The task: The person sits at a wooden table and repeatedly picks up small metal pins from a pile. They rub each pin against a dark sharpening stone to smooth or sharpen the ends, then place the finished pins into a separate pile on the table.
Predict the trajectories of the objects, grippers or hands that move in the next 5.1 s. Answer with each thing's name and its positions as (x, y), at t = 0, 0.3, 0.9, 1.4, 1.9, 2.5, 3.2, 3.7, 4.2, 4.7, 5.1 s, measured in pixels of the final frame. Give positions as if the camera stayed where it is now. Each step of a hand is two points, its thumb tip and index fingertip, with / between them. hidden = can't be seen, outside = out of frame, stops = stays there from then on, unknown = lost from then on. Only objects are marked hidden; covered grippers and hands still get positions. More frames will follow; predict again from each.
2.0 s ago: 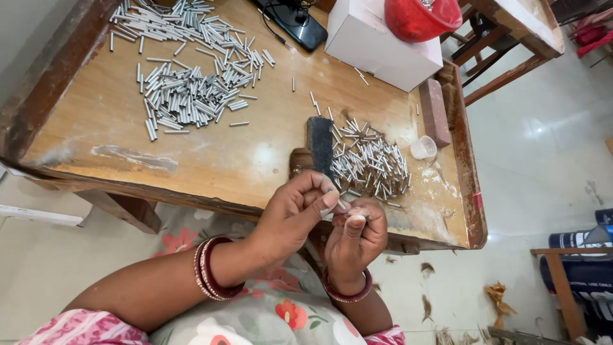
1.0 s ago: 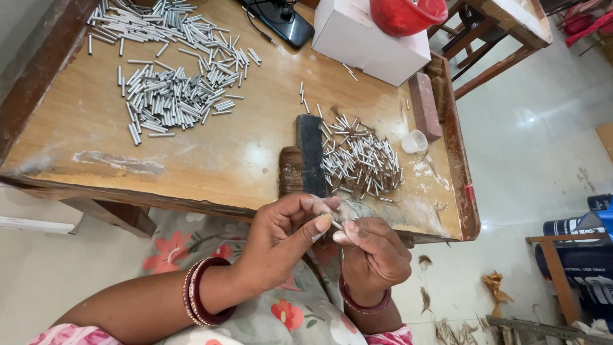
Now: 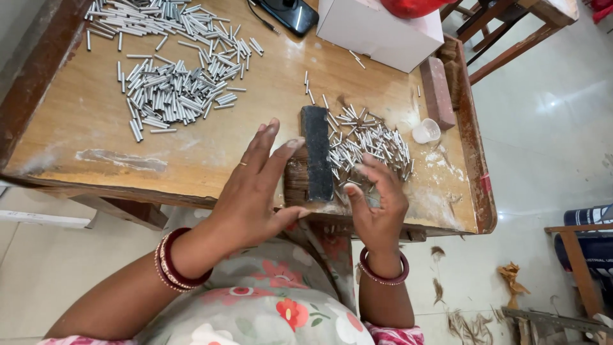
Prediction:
small metal tube: (224, 106) (224, 106) (224, 106) (224, 106) (224, 106) (267, 146) (329, 202) (327, 213) (336, 215) (335, 217) hidden
tuft of brown bristles: hidden hidden hidden (320, 196) (325, 214) (336, 210) (345, 209) (344, 214) (344, 220) (343, 222) hidden
left hand: (301, 210)/(297, 140) (313, 197)/(287, 136) (278, 200)/(276, 168) (280, 198)/(279, 193) (311, 209)/(302, 211) (232, 131)/(237, 118) (326, 195)/(326, 196) (317, 201)/(320, 203) (324, 210)/(328, 208) (323, 213)/(327, 214) (302, 184)/(298, 155)
right hand: (347, 181)/(361, 165) (319, 199)/(328, 190) (292, 190)/(296, 191) (308, 190)/(312, 186) (319, 215)/(327, 205) (350, 215)/(353, 210) (351, 214)/(349, 209) (341, 219)/(353, 216) (341, 218)/(353, 217) (335, 218)/(345, 214) (350, 184)/(360, 175)

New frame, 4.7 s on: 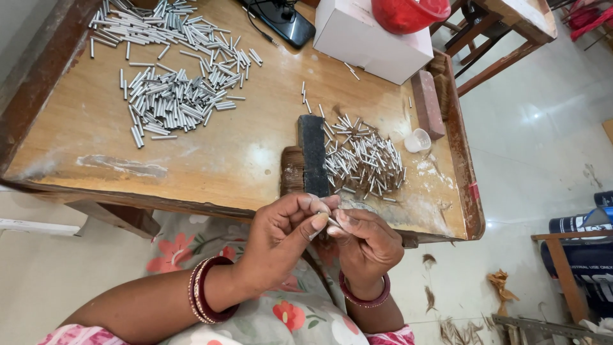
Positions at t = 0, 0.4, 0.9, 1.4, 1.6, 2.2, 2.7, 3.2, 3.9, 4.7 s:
tuft of brown bristles: hidden hidden hidden hidden hidden (328, 221) (316, 224) (323, 225) (340, 218) (344, 220)
left hand: (321, 218)/(325, 219) (301, 190)/(297, 162) (307, 206)/(294, 153) (272, 196)/(270, 167) (280, 210)/(280, 189) (287, 212)/(283, 190) (314, 225)/(307, 224) (312, 223)/(303, 227) (227, 106)/(228, 102) (321, 206)/(325, 207)
right hand: (333, 223)/(342, 219) (346, 190)/(356, 182) (316, 209)/(323, 198) (293, 199)/(294, 199) (293, 201)/(297, 198) (324, 212)/(330, 209) (322, 220)/(323, 220) (313, 234)/(320, 211) (356, 224)/(358, 217) (352, 227)/(351, 219)

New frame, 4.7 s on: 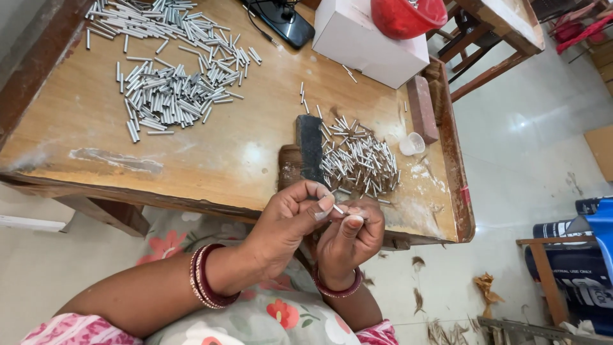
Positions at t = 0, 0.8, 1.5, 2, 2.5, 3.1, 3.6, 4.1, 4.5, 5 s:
small metal tube: (337, 209) (337, 221) (338, 227) (335, 223) hidden hidden hidden hidden hidden hidden
tuft of brown bristles: (347, 215) (348, 229) hidden hidden hidden hidden hidden hidden hidden hidden
left hand: (325, 201)/(328, 202) (324, 216)/(325, 218) (326, 222)/(330, 225) (327, 221)/(329, 224) (297, 197)/(302, 136) (265, 177)/(257, 144) (286, 199)/(282, 192) (318, 208)/(307, 212) (289, 187)/(284, 194) (311, 214)/(303, 222)
right hand: (355, 222)/(354, 214) (340, 231)/(358, 223) (342, 224)/(347, 222) (336, 220)/(342, 222) (313, 201)/(323, 188) (292, 193)/(294, 190) (301, 192)/(304, 190) (322, 213)/(329, 206) (339, 215)/(340, 210) (315, 217)/(320, 215)

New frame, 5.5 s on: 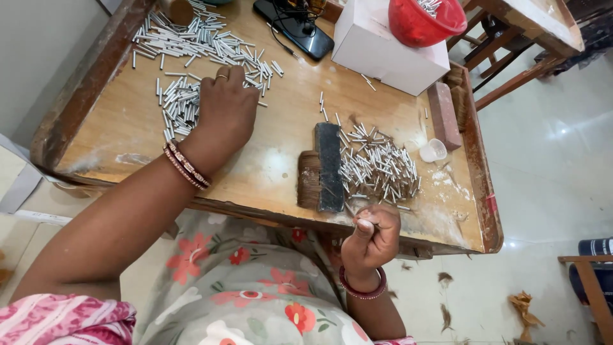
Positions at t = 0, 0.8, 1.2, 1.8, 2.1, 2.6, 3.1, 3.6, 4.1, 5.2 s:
small metal tube: hidden (362, 217) (360, 222) (364, 230) (360, 231) hidden hidden hidden hidden hidden
tuft of brown bristles: (351, 213) (370, 222) (370, 227) (369, 235) hidden hidden hidden hidden hidden hidden
left hand: (246, 107)/(248, 105) (350, 206)/(353, 209) (350, 216)/(355, 216) (351, 223)/(351, 223) (350, 226)/(352, 229) (321, 198)/(324, 149) (331, 188)/(322, 146) (295, 180)/(283, 138) (305, 206)/(303, 193) (338, 217)/(328, 221)
right hand: (365, 221)/(368, 215) (377, 230)/(376, 221) (364, 227)/(374, 225) (363, 231)/(376, 227) (363, 229)/(368, 228) (372, 197)/(380, 188) (350, 207)/(355, 179) (320, 201)/(322, 193) (316, 200)/(318, 197) (342, 221)/(346, 217)

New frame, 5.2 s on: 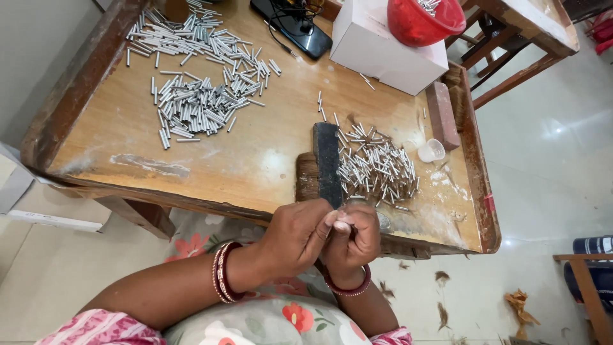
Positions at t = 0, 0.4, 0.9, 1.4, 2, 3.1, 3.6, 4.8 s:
small metal tube: (256, 103) (290, 139) (349, 200) (347, 214) (352, 218) (350, 224) hidden hidden
tuft of brown bristles: (345, 221) (351, 214) (357, 212) (355, 221) (358, 226) hidden hidden hidden
left hand: (333, 216)/(323, 220) (253, 99)/(255, 95) (342, 191)/(342, 193) (335, 205)/(336, 208) (338, 215)/(341, 214) (339, 221)/(340, 222) (325, 212)/(318, 153) (313, 210)/(309, 194)
right hand: (338, 220)/(342, 216) (364, 221)/(365, 215) (364, 219)/(361, 215) (359, 226)/(363, 221) (354, 225)/(367, 222) (352, 221)/(356, 223) (334, 209)/(341, 199) (337, 215)/(344, 208)

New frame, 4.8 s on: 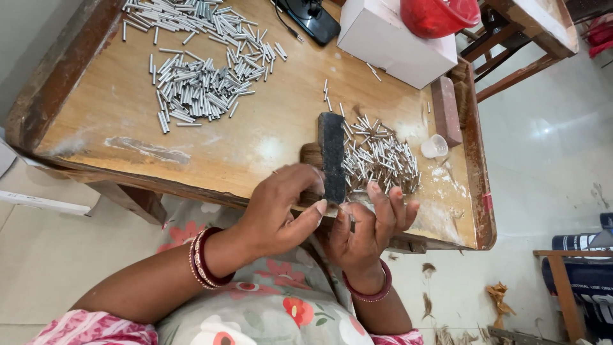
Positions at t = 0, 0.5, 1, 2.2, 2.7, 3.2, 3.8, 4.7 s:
small metal tube: hidden hidden hidden (357, 204) (356, 217) (360, 223) (358, 228) hidden
tuft of brown bristles: (350, 218) (338, 219) (344, 221) (365, 212) (366, 220) (366, 229) hidden hidden
left hand: (321, 206)/(316, 189) (335, 218)/(325, 217) (338, 218)/(329, 222) (346, 196)/(348, 197) (343, 205)/(348, 208) (346, 217)/(348, 219) (347, 223)/(352, 225) (305, 176)/(285, 133)
right hand: (343, 211)/(350, 204) (352, 217)/(349, 215) (334, 226)/(341, 213) (376, 220)/(370, 214) (367, 226)/(377, 224) (363, 225)/(376, 226) (360, 226)/(367, 226) (321, 208)/(328, 202)

